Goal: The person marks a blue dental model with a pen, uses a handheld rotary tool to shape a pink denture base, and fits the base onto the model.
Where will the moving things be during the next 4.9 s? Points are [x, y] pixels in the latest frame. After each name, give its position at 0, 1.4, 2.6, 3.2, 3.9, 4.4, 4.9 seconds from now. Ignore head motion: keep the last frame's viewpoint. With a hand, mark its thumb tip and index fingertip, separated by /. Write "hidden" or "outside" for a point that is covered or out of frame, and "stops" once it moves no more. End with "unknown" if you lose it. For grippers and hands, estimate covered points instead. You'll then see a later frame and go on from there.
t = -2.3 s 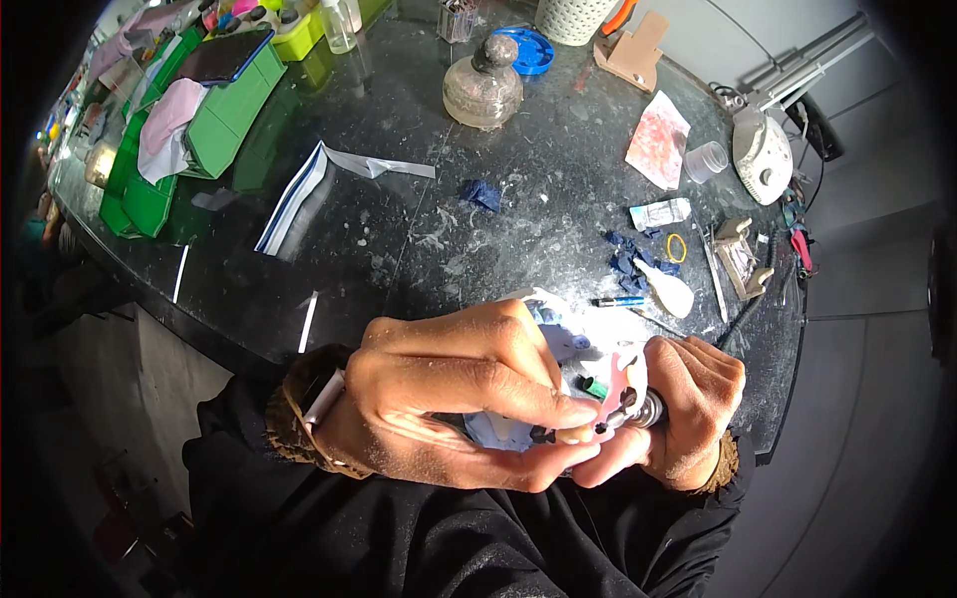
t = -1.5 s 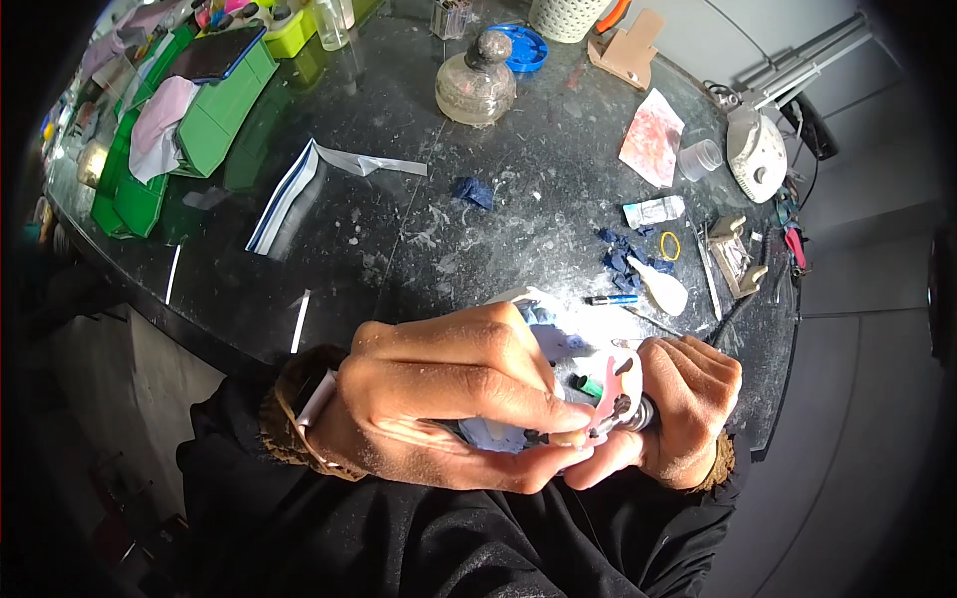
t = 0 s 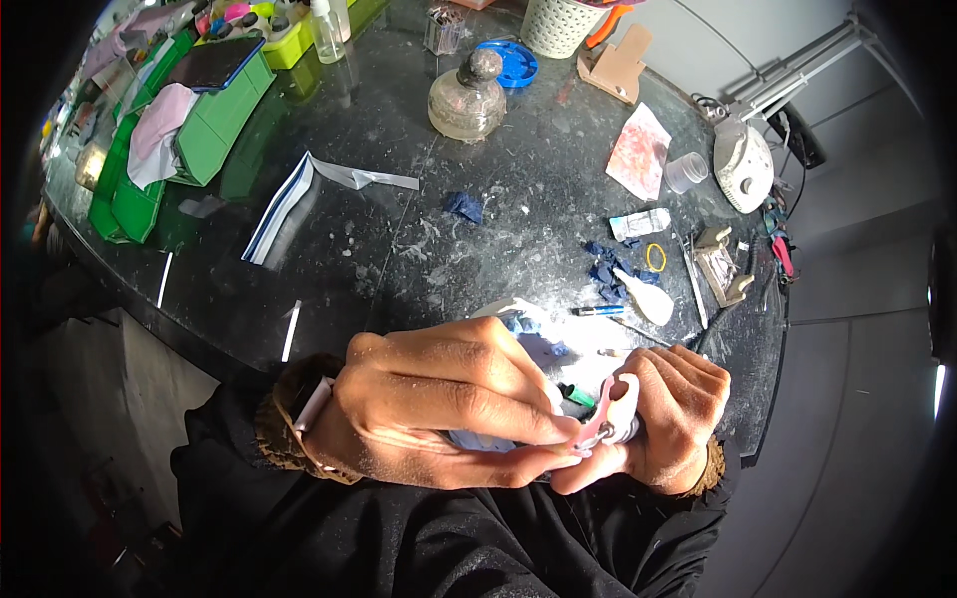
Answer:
pink partial denture: [607, 413] [557, 425] [571, 435] [567, 458] [569, 456] [572, 459] [557, 456]
handheld rotary tool: [628, 426] [687, 406] [682, 474] [611, 418] [601, 420] [605, 417] [589, 415]
left hand: [551, 457]/[560, 436] [538, 462]/[568, 416] [535, 394]/[565, 373] [547, 431]/[538, 416] [556, 426]/[539, 419] [553, 420]/[536, 420] [538, 437]/[546, 409]
right hand: [533, 475]/[640, 415] [562, 451]/[671, 393] [563, 485]/[602, 414] [534, 434]/[639, 413] [538, 451]/[620, 390] [536, 450]/[628, 393] [528, 447]/[618, 393]

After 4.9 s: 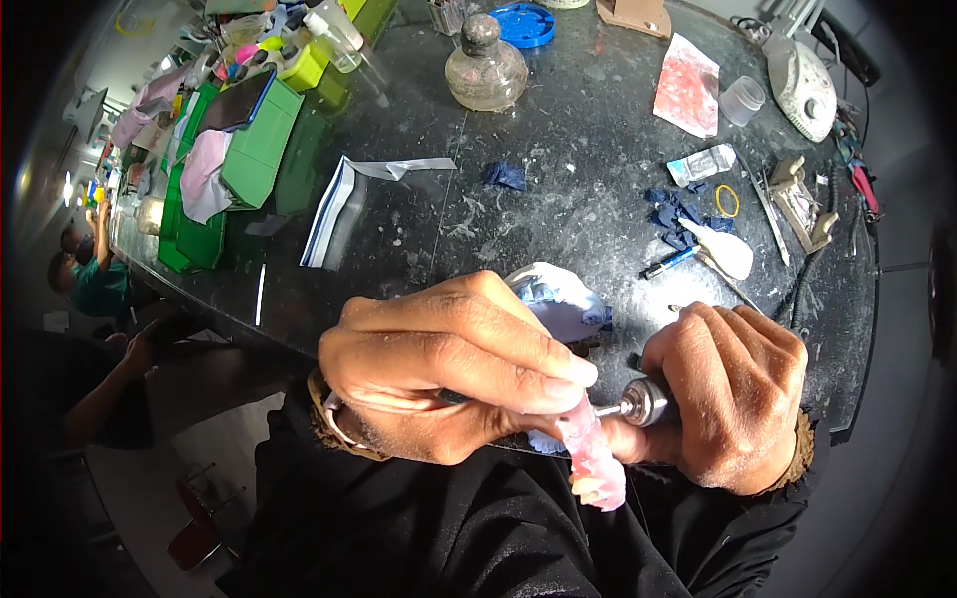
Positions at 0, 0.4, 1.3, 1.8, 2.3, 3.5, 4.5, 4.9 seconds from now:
pink partial denture: [591, 453] [607, 461] [605, 453] [592, 463] [592, 456] [629, 376] [702, 333] [579, 350]
handheld rotary tool: [649, 401] [670, 407] [664, 402] [665, 401] [654, 408] [765, 405] [800, 389] [667, 446]
blue and white dental model on hinged articulator: [556, 332] [556, 332] [556, 332] [556, 332] [556, 332] [556, 332] [556, 332] [551, 372]
left hand: [577, 427]/[575, 395] [570, 385]/[563, 409] [571, 385]/[566, 403] [578, 420]/[573, 408] [557, 381]/[562, 412] [598, 441]/[590, 371] [555, 405]/[574, 246] [537, 420]/[602, 303]
right hand: [576, 436]/[686, 374] [585, 437]/[697, 381] [588, 433]/[698, 379] [590, 437]/[710, 386] [587, 431]/[703, 388] [652, 402]/[651, 333] [696, 344]/[721, 301] [603, 362]/[631, 325]

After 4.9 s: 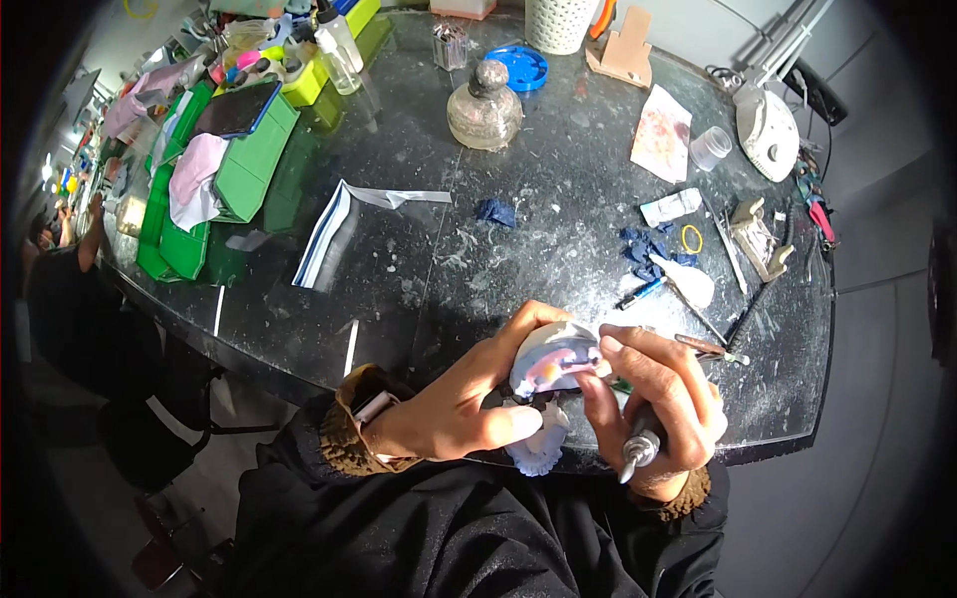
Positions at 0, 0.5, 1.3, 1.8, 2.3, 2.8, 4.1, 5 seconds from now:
pink partial denture: [565, 366] [571, 397] [552, 401] [542, 396] [541, 394] [555, 424] [565, 432] [597, 393]
handheld rotary tool: [646, 440] [661, 436] [651, 411] [650, 419] [650, 424] [662, 415] [654, 418] [681, 415]
blue and white dental model on hinged articulator: [550, 383] [551, 385] [551, 382] [548, 384] [548, 381] [554, 400] [559, 404] [579, 381]
left hand: [533, 428]/[579, 328] [547, 402]/[573, 344] [574, 428]/[555, 355] [555, 410]/[551, 349] [554, 410]/[548, 347] [562, 447]/[564, 366] [530, 452]/[545, 381] [588, 422]/[565, 343]
right hand: [584, 376]/[610, 344] [565, 420]/[598, 372] [572, 450]/[586, 345] [568, 444]/[583, 350] [573, 445]/[581, 357] [579, 467]/[585, 362] [573, 494]/[581, 359] [599, 403]/[605, 365]

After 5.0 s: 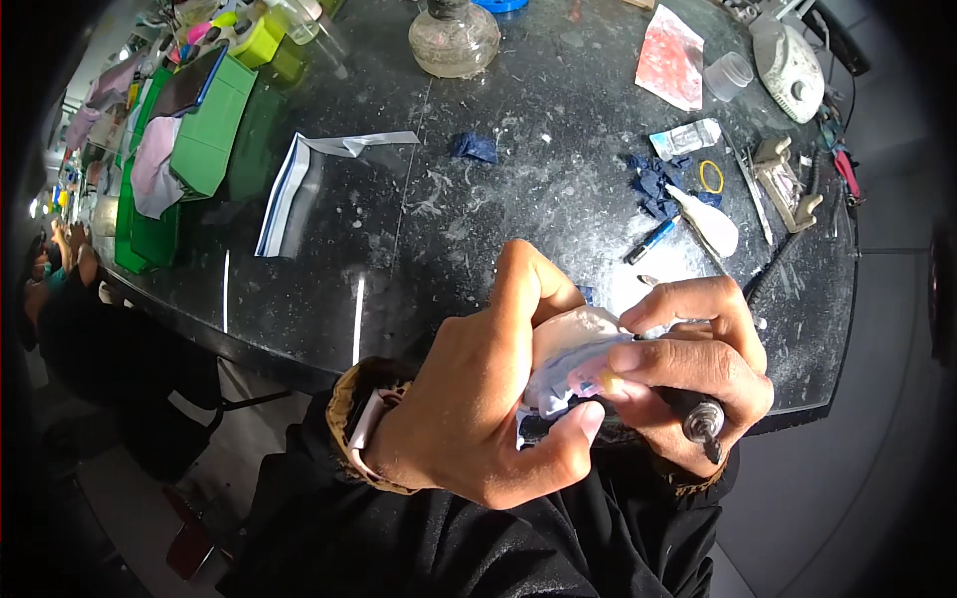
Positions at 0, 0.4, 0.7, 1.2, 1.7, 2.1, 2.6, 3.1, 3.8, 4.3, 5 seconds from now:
pink partial denture: [595, 380] [604, 391] [597, 396] [595, 408] [603, 391] [596, 385] [587, 374] [559, 431] [548, 435] [563, 450] [584, 415]
handheld rotary tool: [703, 419] [711, 426] [706, 431] [704, 445] [703, 422] [704, 427] [688, 422] [677, 450] [666, 454] [695, 457] [710, 456]
blue and white dental model on hinged articulator: [571, 366] [580, 370] [578, 367] [577, 376] [579, 361] [574, 360] [563, 361] [563, 403] [557, 406] [565, 415] [577, 377]
left hand: [583, 417]/[557, 309] [592, 417]/[559, 309] [593, 423]/[555, 314] [595, 432]/[559, 317] [607, 422]/[559, 312] [595, 418]/[553, 312] [580, 410]/[556, 303] [548, 443]/[570, 348] [519, 450]/[560, 357] [524, 470]/[557, 353] [543, 447]/[568, 304]
right hand: [598, 391]/[605, 348] [606, 396]/[620, 364] [607, 410]/[621, 378] [597, 418]/[608, 396] [596, 391]/[610, 360] [586, 404]/[611, 358] [588, 387]/[610, 339] [558, 502]/[594, 339] [553, 509]/[586, 351] [571, 473]/[596, 364] [597, 404]/[624, 368]

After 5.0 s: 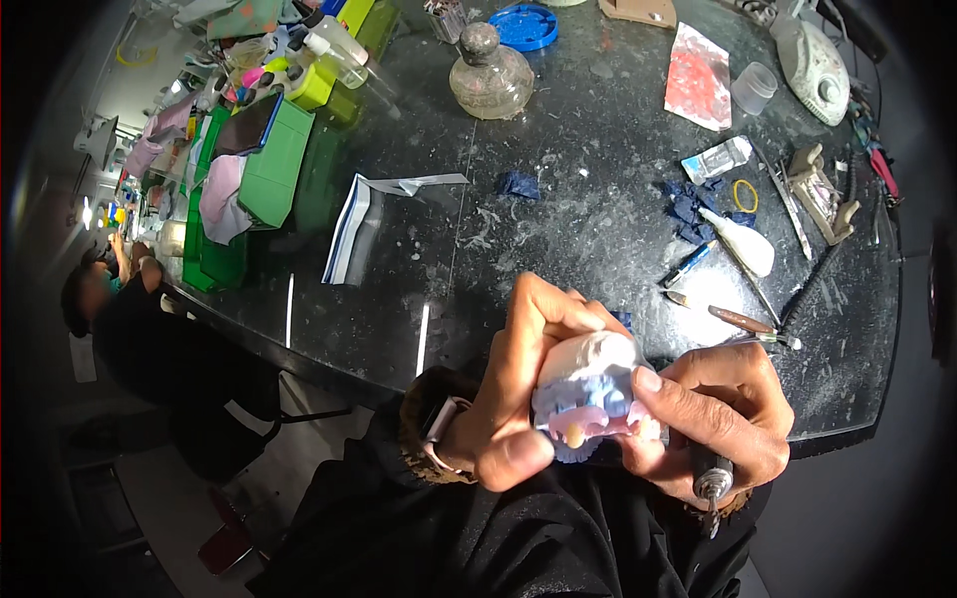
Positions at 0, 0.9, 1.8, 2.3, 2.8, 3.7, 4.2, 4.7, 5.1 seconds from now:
pink partial denture: [595, 426] [631, 424] [649, 500] [646, 501] [650, 498] [648, 492] [643, 499] [644, 490] [642, 499]
handheld rotary tool: [712, 471] [710, 493] [682, 449] stops
blue and white dental model on hinged articulator: [589, 392] [588, 371] stops
left hand: [554, 451]/[588, 328] [589, 425]/[588, 405] [607, 486]/[599, 468] [604, 489]/[587, 478] [610, 486]/[594, 474] [615, 477]/[591, 467] [603, 470]/[578, 474] [609, 465]/[589, 468] [604, 472]/[591, 469]
right hand: [612, 418]/[628, 384] [624, 436]/[666, 406] [590, 465]/[690, 421] [590, 468]/[683, 421] [593, 460]/[690, 422] [596, 447]/[695, 424] stops

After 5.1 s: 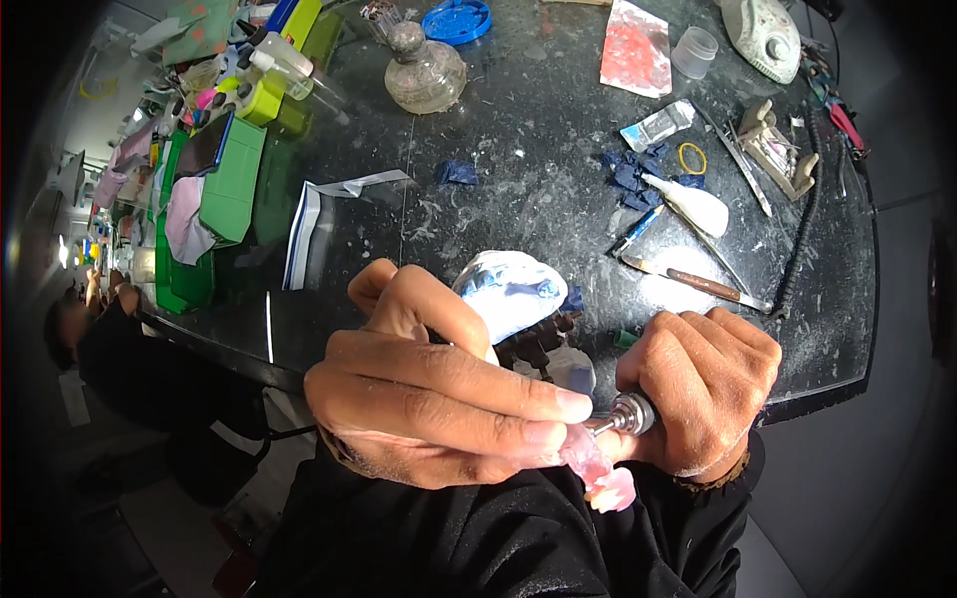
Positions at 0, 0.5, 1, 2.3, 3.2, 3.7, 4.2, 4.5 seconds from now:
pink partial denture: [595, 468] [595, 460] [600, 446] [599, 419] [602, 437] [538, 347] [520, 335] [545, 351]
handheld rotary tool: [636, 413] [637, 404] [658, 376] [695, 453] [706, 459] [632, 404] [629, 390] [661, 362]
blue and white dental model on hinged articulator: [529, 323] [529, 323] [529, 323] [529, 323] [529, 323] [529, 323] [504, 362] [521, 357]
left hand: [552, 442]/[533, 438] [555, 443]/[535, 432] [552, 439]/[533, 423] [564, 498]/[549, 451] [452, 418]/[406, 350] [431, 260]/[533, 254] [476, 348]/[551, 284] [530, 383]/[559, 296]
right hand: [547, 423]/[659, 388] [545, 425]/[661, 387] [564, 378]/[679, 356] [600, 448]/[609, 377] [616, 461]/[624, 392] [541, 326]/[573, 284] [543, 330]/[560, 294] [556, 377]/[569, 282]

